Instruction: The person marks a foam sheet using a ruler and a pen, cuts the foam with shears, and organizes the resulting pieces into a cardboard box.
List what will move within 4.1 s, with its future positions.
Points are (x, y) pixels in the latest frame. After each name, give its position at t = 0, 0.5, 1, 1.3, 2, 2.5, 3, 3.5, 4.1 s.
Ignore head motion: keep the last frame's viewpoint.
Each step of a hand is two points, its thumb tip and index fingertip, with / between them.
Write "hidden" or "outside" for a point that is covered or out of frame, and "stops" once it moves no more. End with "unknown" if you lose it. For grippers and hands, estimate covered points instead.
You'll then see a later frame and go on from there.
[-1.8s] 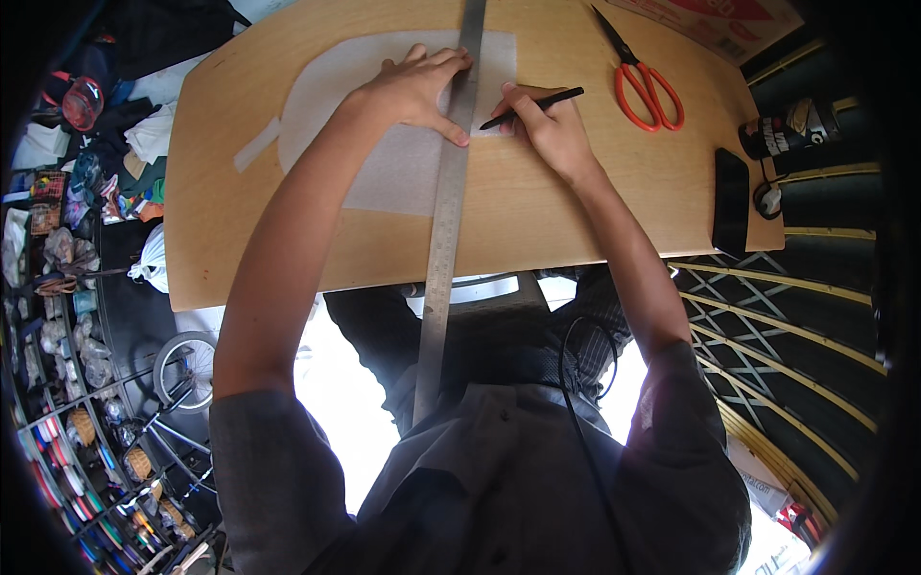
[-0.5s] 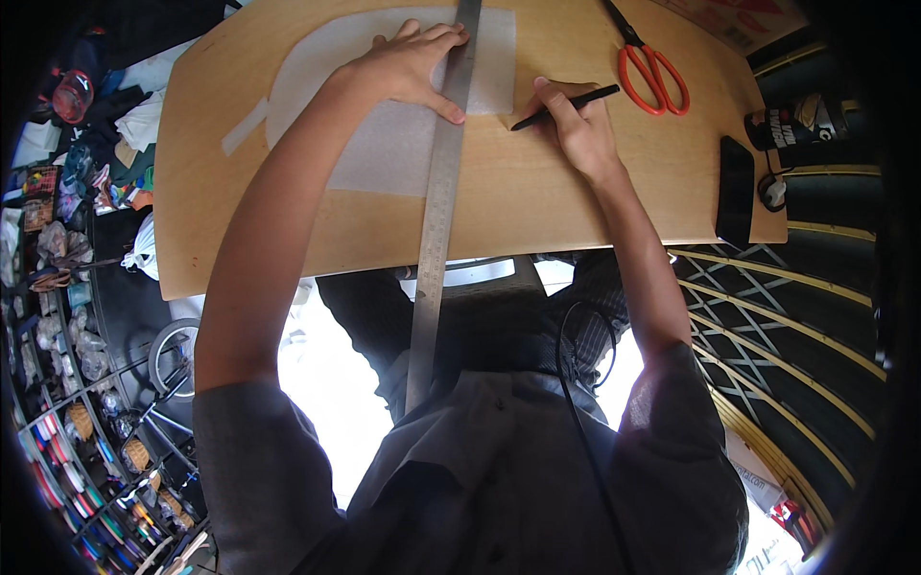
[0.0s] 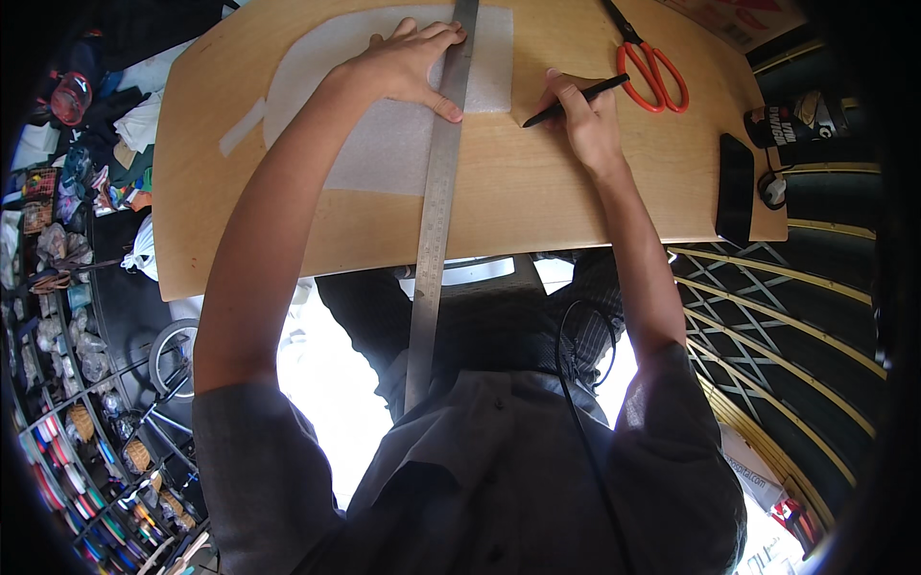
black pen: (577, 99) (572, 138) (574, 149) (575, 145) (582, 134) (591, 133) (594, 129) (603, 92) (520, 70)
right hand: (545, 70)/(542, 108) (548, 108)/(535, 141) (515, 142)/(550, 169) (520, 128)/(543, 161) (539, 106)/(540, 149) (545, 103)/(547, 145) (553, 99)/(554, 143) (580, 54)/(555, 87) (471, 58)/(488, 92)

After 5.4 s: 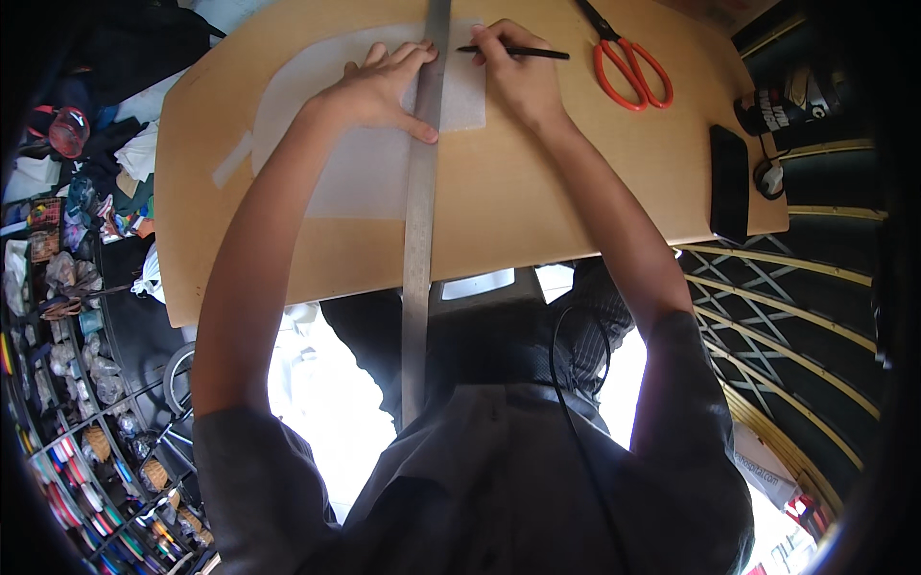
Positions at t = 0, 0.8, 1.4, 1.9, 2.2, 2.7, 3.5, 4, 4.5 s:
black pen: (514, 50) (489, 76) (492, 16) (487, 28) (490, 25) (490, 20) (495, 131) (486, 20) (485, 73)
right hand: (476, 27)/(474, 47) (461, 56)/(469, 70) outside/(463, 12) (470, 6)/(466, 17) (475, 4)/(467, 16) outside/(464, 13) (464, 104)/(461, 120) (470, 2)/(463, 18) (457, 55)/(470, 73)

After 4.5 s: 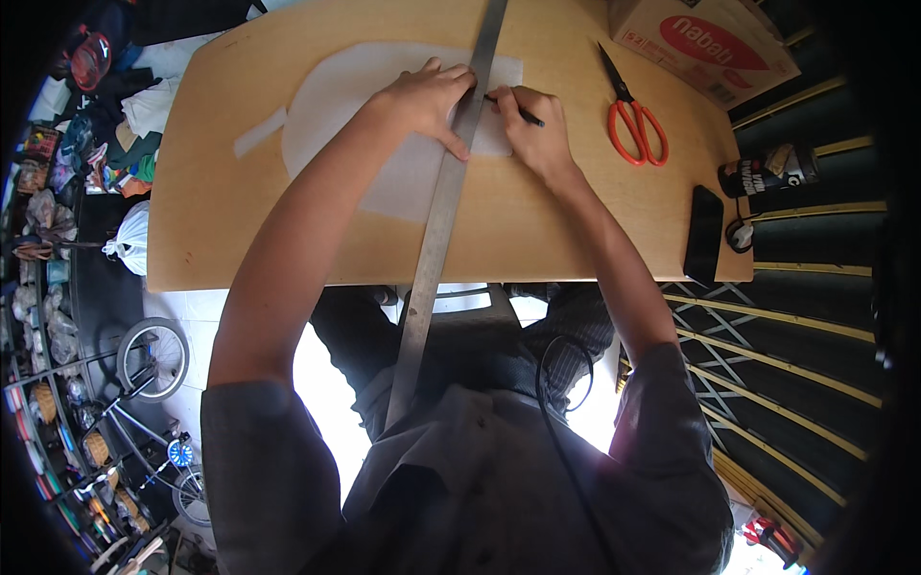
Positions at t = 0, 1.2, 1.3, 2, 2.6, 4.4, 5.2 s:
black pen: (517, 111) (493, 81) (492, 81) (492, 90) (491, 79) (269, 94) (269, 94)
long steel ruler: (443, 208) (459, 147) (459, 147) (459, 147) (459, 147) (229, 171) (214, 193)
white rounded foam sheet: (404, 147) (404, 147) (404, 147) (404, 147) (404, 147) (401, 122) (404, 127)
black pen cap: hidden (424, 90) (425, 90) (435, 84) (446, 79) hidden hidden
left hand: (451, 156)/(468, 82) (419, 94)/(433, 77) (418, 94)/(432, 77) (441, 87)/(450, 70) (456, 87)/(451, 77) (236, 240)/(220, 205) (216, 223)/(207, 197)
right hand: (499, 89)/(502, 107) (515, 44)/(466, 79) (510, 45)/(463, 81) (495, 49)/(457, 88) (497, 48)/(455, 85) (436, 100)/(439, 68) (433, 106)/(431, 73)

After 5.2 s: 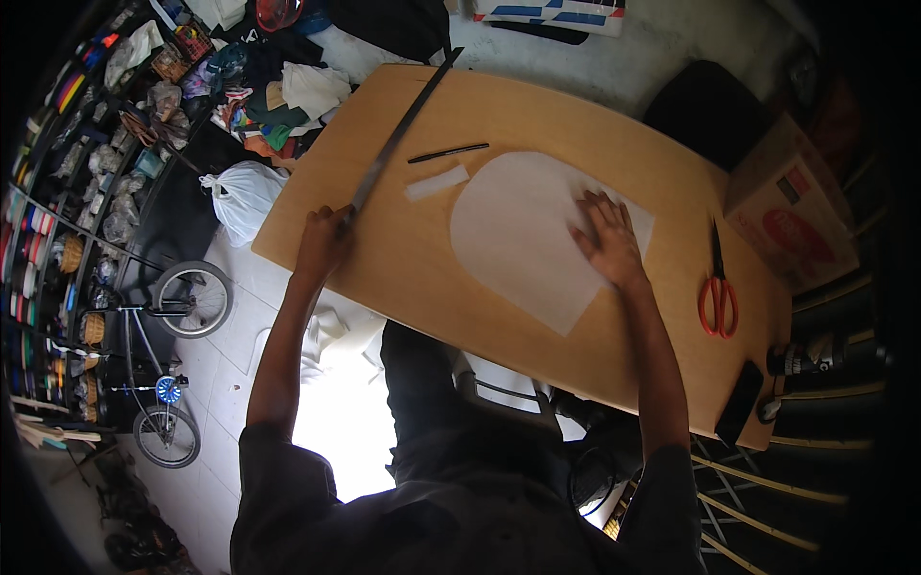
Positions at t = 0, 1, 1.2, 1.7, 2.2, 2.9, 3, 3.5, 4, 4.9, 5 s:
white rounded foam sheet: (544, 236) (526, 294) (531, 297) (535, 303) (535, 309) stops
orange-handled shears: (718, 276) (718, 276) (719, 278) (715, 282) (676, 380) (636, 425) (632, 425) (611, 408) (612, 406) (620, 395) (621, 395)
left hand: (347, 232)/(350, 205) (353, 230)/(351, 208) (464, 250)/(473, 228) (622, 261)/(629, 243) (621, 254)/(627, 228) stops
right hand: (576, 230)/(583, 201) (585, 290)/(585, 261) (698, 287)/(711, 272) (708, 321)/(721, 317) (667, 409)/(672, 412) (636, 456)/(608, 455) (629, 460)/(602, 456) (616, 445)/(587, 439) (617, 421)/(591, 441) (622, 400)/(605, 438) (620, 400)/(606, 440)

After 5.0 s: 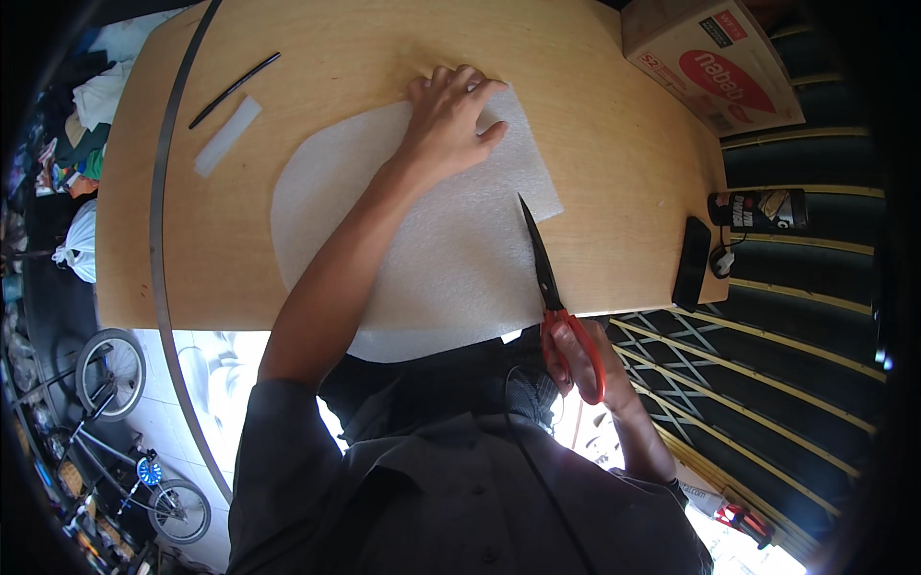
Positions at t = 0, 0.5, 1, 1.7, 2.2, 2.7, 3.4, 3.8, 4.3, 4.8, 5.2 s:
orange-handled shears: (555, 308) (556, 310) (555, 296) (553, 293) (551, 293) (558, 295) (546, 246) (548, 247) (545, 250) stops
left hand: (498, 125)/(500, 88) (498, 123)/(500, 88) (498, 126)/(502, 90) (499, 124)/(502, 88) (499, 122)/(504, 87) (498, 121)/(503, 87) (492, 93)/(499, 75) (492, 76)/(495, 71) (488, 69)/(494, 72) (490, 71)/(493, 71) (485, 76)/(487, 63)
right hand: (557, 318)/(554, 358) (560, 324)/(552, 355) (581, 309)/(553, 341) (556, 299)/(559, 348) (572, 298)/(549, 348) (592, 315)/(553, 339) (573, 242)/(564, 317) (554, 246)/(551, 299) (556, 249)/(557, 317) (574, 250)/(547, 315) (569, 266)/(539, 305)

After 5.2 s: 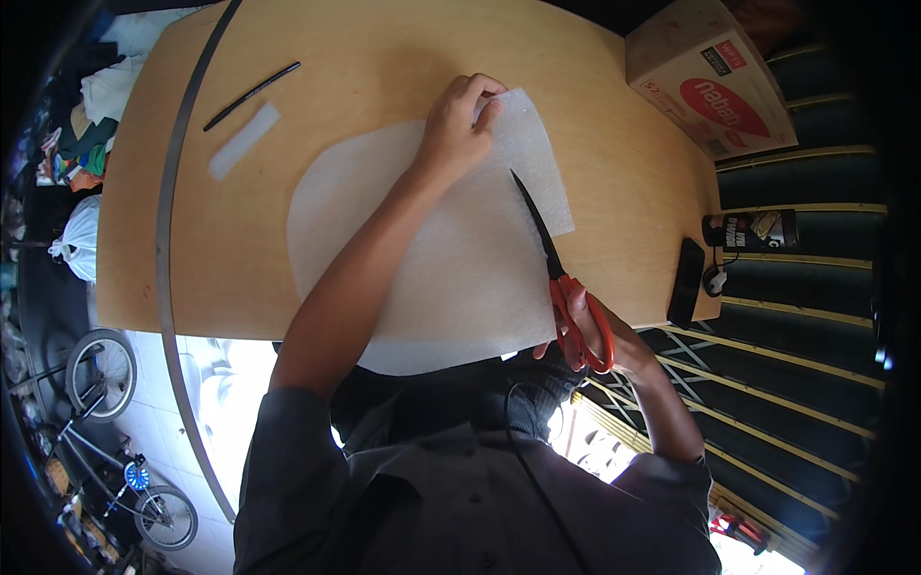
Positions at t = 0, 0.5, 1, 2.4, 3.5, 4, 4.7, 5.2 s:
orange-handled shears: (557, 275) (560, 263) (549, 231) (543, 229) (532, 195) (526, 180) (531, 183) (539, 186)
left hand: (499, 100)/(502, 87) (501, 97)/(503, 87) (481, 102)/(507, 80) (475, 98)/(490, 72) (470, 72)/(467, 58) (450, 62)/(447, 52) (449, 62)/(454, 52) (452, 62)/(463, 57)
right hand: (577, 285)/(543, 323) (586, 280)/(558, 320) (554, 236)/(560, 294) (544, 229)/(556, 293) (529, 195)/(563, 271) (519, 180)/(562, 256) (518, 186)/(566, 244) (541, 170)/(569, 244)

